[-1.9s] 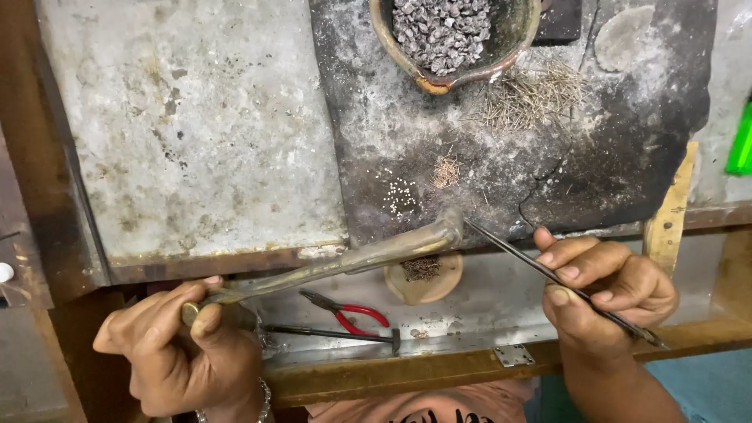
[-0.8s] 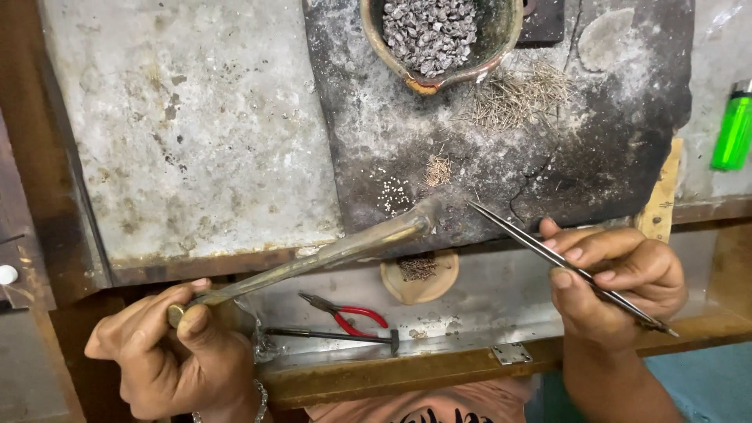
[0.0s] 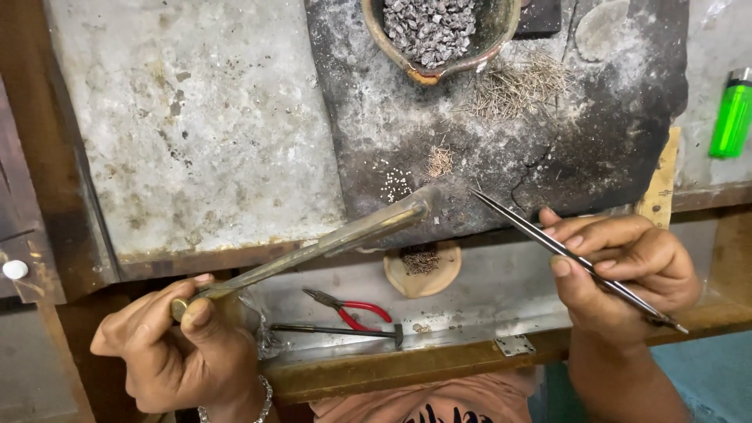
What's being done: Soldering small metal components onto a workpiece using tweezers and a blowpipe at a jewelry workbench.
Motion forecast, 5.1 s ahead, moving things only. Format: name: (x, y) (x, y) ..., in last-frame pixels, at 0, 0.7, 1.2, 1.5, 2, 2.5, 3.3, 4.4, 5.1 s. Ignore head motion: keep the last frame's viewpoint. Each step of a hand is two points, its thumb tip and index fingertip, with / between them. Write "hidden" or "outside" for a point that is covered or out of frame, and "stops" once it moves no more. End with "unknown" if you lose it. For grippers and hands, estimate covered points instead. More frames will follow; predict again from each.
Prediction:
brass blowpipe torch: (311, 250) (315, 247) (319, 248) (316, 248) (314, 246) (312, 255) (331, 268) stops
long steel tweezers: (578, 261) (607, 284) (587, 306) (589, 273) (570, 259) (576, 260) (559, 270) stops
left hand: (193, 297)/(184, 292) (196, 296)/(190, 293) (210, 300)/(200, 291) (190, 295)/(190, 295) (197, 296)/(188, 288) (195, 300)/(188, 293) (205, 298)/(200, 291) stops
right hand: (556, 263)/(600, 277) (555, 276)/(607, 283) (553, 321)/(587, 309) (572, 281)/(616, 297) (557, 268)/(597, 282) (564, 268)/(606, 282) (551, 277)/(588, 286) stops

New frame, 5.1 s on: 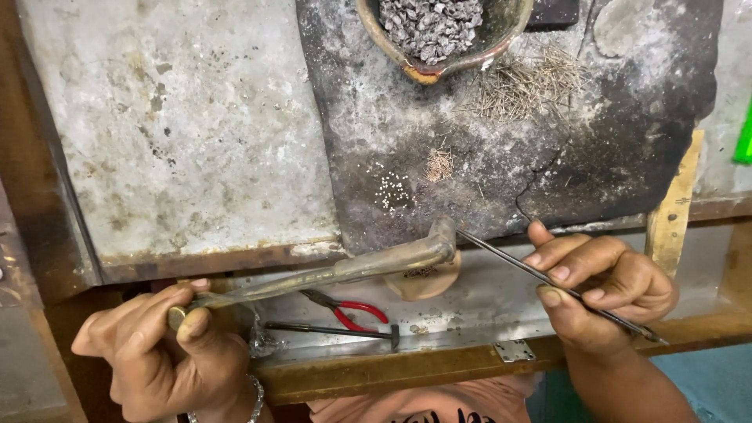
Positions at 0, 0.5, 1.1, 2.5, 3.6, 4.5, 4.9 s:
brass blowpipe torch: (322, 276) (322, 276) (321, 279) (318, 281) (304, 278) (292, 276) (290, 278)
long steel tweezers: (563, 288) (563, 287) (563, 288) (562, 289) (559, 285) (567, 282) (580, 279)
left hand: (189, 311)/(187, 297) (186, 309)/(186, 299) (187, 310)/(185, 299) (181, 318)/(177, 301) (170, 311)/(166, 308) (157, 325)/(155, 303) (148, 326)/(155, 308)

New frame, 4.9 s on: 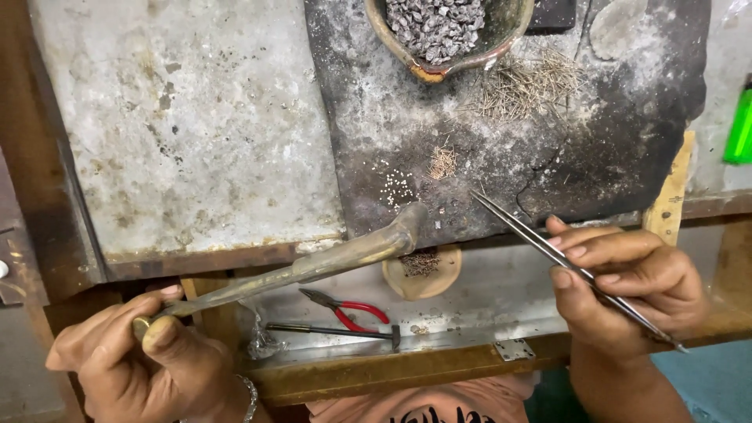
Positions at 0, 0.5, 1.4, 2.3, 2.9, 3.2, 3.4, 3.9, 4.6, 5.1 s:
brass blowpipe torch: (294, 273) (293, 276) (323, 272) (329, 275) (324, 280) (333, 278) (333, 279) (333, 277) (333, 277) (316, 276)
long steel tweezers: (578, 271) (586, 300) (580, 272) (575, 283) (569, 283) stops
left hand: (156, 319)/(160, 303) (157, 327)/(155, 307) (189, 308)/(186, 302) (200, 308)/(194, 299) (186, 317)/(183, 303) (202, 310)/(195, 298) (201, 310)/(195, 296) (204, 307)/(196, 295) (201, 307)/(197, 295) (185, 310)/(179, 298)
right hand: (558, 277)/(599, 291) (553, 293)/(584, 307) (568, 281)/(607, 294) (568, 290)/(606, 303) (563, 290)/(602, 300) stops

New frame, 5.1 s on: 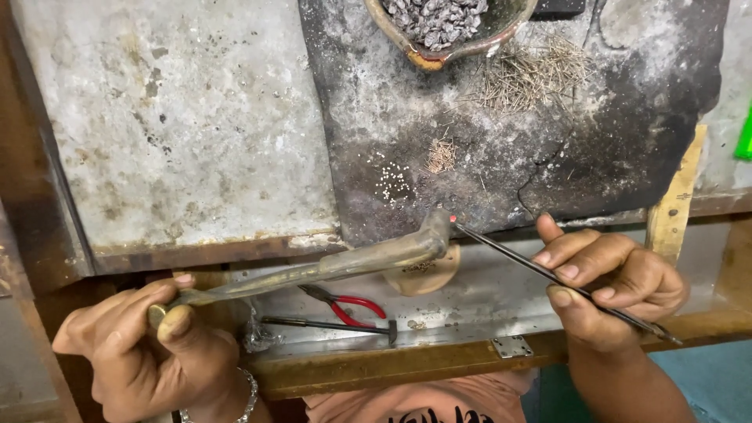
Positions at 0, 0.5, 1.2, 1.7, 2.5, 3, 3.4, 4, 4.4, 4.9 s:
brass blowpipe torch: (310, 273) (294, 272) (267, 276) (270, 272) (267, 270) (262, 272) (263, 274) (274, 276) (308, 278) (316, 283)
long steel tweezers: (569, 283) (569, 284) (588, 260) (554, 266) (568, 269) (571, 242) (591, 237) (610, 299) (577, 283) (571, 280)
left hand: (173, 306)/(168, 293) (156, 313)/(149, 291) (115, 338)/(135, 308) (136, 338)/(150, 316) (133, 328)/(139, 312) (124, 342)/(141, 319) (125, 339)/(142, 317) (136, 332)/(140, 313) (164, 315)/(170, 307) (178, 325)/(174, 306)
right hand: (560, 292)/(601, 304) (562, 292)/(604, 301) (575, 271)/(619, 272) (529, 277)/(573, 286) (536, 273)/(594, 278) (555, 232)/(595, 251) (545, 222)/(614, 243) (589, 305)/(633, 320) (564, 291)/(603, 296) (561, 288)/(597, 293)

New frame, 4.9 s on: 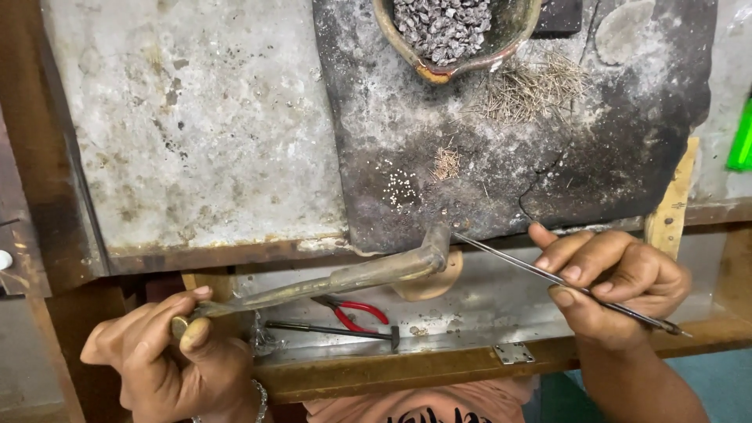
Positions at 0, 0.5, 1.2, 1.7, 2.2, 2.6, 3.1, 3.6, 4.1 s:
brass blowpipe torch: (323, 286) (322, 286) (323, 287) (323, 287) (324, 286) (325, 285) (324, 286) (312, 286) (306, 285)
left hand: (192, 324)/(186, 306) (185, 325)/(181, 309) (189, 323)/(187, 308) (188, 320)/(186, 306) (192, 324)/(186, 306) (194, 323)/(187, 307) (191, 323)/(187, 307) (182, 328)/(177, 310) (175, 322)/(171, 313)

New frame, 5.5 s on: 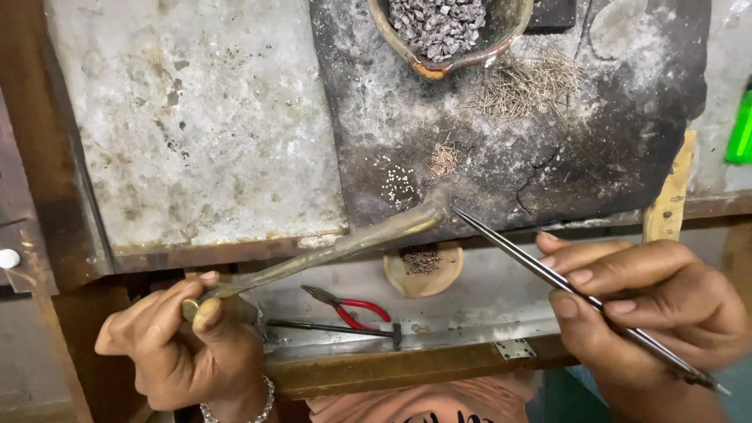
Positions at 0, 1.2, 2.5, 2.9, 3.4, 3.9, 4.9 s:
brass blowpipe torch: (322, 255) (330, 274) stops
long steel tweezers: (587, 300) (556, 257) stops
right hand: (563, 304)/(608, 315) (552, 265)/(589, 270) (549, 266)/(583, 268) (549, 265)/(583, 270) (550, 264)/(583, 272) (549, 265)/(581, 268) (548, 264)/(587, 272)

